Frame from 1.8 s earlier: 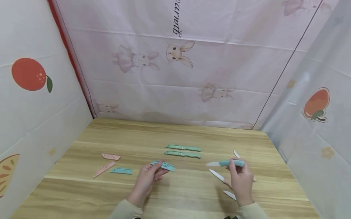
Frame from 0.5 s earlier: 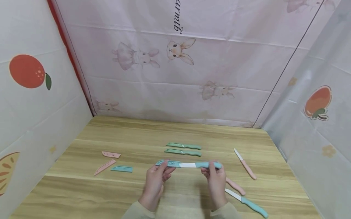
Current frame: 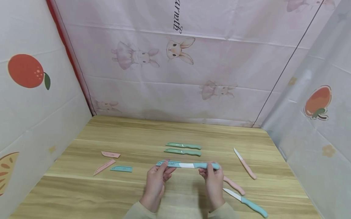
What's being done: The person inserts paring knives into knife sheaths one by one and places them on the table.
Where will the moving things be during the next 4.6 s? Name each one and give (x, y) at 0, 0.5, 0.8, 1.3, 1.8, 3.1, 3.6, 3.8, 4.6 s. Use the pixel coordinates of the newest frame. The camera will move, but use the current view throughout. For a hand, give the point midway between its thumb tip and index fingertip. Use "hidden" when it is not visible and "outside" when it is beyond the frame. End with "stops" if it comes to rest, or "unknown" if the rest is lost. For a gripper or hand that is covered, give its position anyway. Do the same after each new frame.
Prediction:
blue-handled paring knife: (196, 165) (195, 166) (193, 166) (191, 167) (191, 167) (189, 168) (188, 168) (188, 168) (186, 164)
right hand: (206, 162) (204, 162) (202, 163) (200, 163) (200, 163) (198, 164) (197, 165) (197, 165) (198, 162)

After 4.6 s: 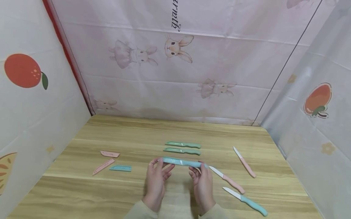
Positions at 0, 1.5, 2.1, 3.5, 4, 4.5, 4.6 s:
blue knife sheath: (121, 168) (121, 168) (121, 168) (121, 168) (121, 169) (124, 165) (127, 162)
left hand: (160, 158) (162, 159) (162, 159) (126, 157) (121, 170) (123, 166) (126, 164)
right hand: (198, 161) (197, 159) (195, 161) (213, 165) (226, 177) (241, 194) (243, 197)

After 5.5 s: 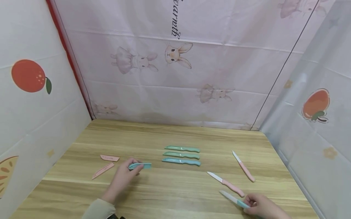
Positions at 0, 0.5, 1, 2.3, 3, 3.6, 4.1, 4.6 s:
blue knife sheath: (140, 165) (148, 168) (161, 167) (167, 169) (168, 170) (169, 170) stops
blue-handled paring knife: (241, 204) (222, 176) (207, 165) (198, 170) (195, 170) (193, 170) stops
left hand: (140, 166) (147, 167) (159, 165) (166, 165) (166, 166) stops
right hand: (242, 207) (223, 176) (214, 160) (208, 165) (205, 166) (204, 166) stops

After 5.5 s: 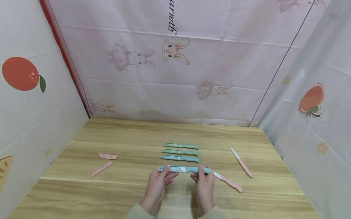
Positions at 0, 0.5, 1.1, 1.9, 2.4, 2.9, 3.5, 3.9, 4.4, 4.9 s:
blue knife sheath: (170, 168) (170, 170) (171, 170) (170, 158) (169, 163) stops
blue-handled paring knife: (188, 170) (187, 170) (187, 170) (184, 159) (182, 164) stops
pink knife sheath: (102, 168) (102, 168) (102, 168) (102, 168) (102, 168) (102, 168) (102, 168) (102, 169) (102, 169) (109, 170)
left hand: (168, 164) (169, 165) (169, 165) (156, 159) (158, 166) (161, 168) (154, 164) (119, 157) (97, 172) (104, 173)
right hand: (199, 165) (198, 166) (198, 166) (202, 160) (196, 168) (195, 169) (197, 169) (204, 167) (220, 171) (228, 178)

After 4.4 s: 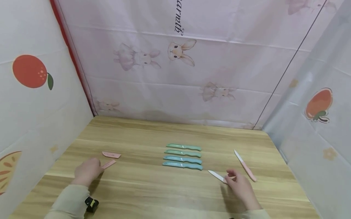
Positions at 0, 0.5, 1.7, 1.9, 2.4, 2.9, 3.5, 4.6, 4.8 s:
pink knife sheath: (105, 167) (112, 168) (150, 164) (154, 165) (165, 166) (169, 169) stops
pink-handled paring knife: (226, 181) (227, 182) (228, 181) (229, 177) (229, 169) (207, 170) (203, 171) (198, 172) (197, 172)
left hand: (100, 169) (108, 171) (149, 162) (153, 162) (162, 163) (166, 165) stops
right hand: (222, 173) (231, 181) (231, 187) (231, 178) (236, 164) (216, 164) (212, 166) (208, 167) (206, 168)

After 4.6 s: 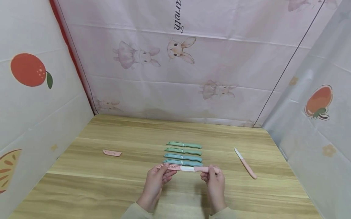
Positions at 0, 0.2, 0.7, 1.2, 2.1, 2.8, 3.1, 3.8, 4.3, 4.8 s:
pink knife sheath: (169, 167) (169, 167) (169, 168) (170, 169) (172, 169) (173, 171) (175, 169) (174, 163) (171, 172) (170, 172)
pink-handled paring knife: (197, 168) (196, 169) (194, 169) (193, 171) (191, 171) (190, 172) (190, 170) (189, 164) (184, 173) (184, 173)
left hand: (167, 163) (167, 163) (167, 164) (168, 165) (170, 166) (172, 167) (169, 168) (163, 163) (160, 175) (157, 176)
right hand: (208, 165) (207, 166) (204, 167) (203, 167) (201, 167) (200, 169) (202, 168) (205, 163) (196, 176) (196, 177)

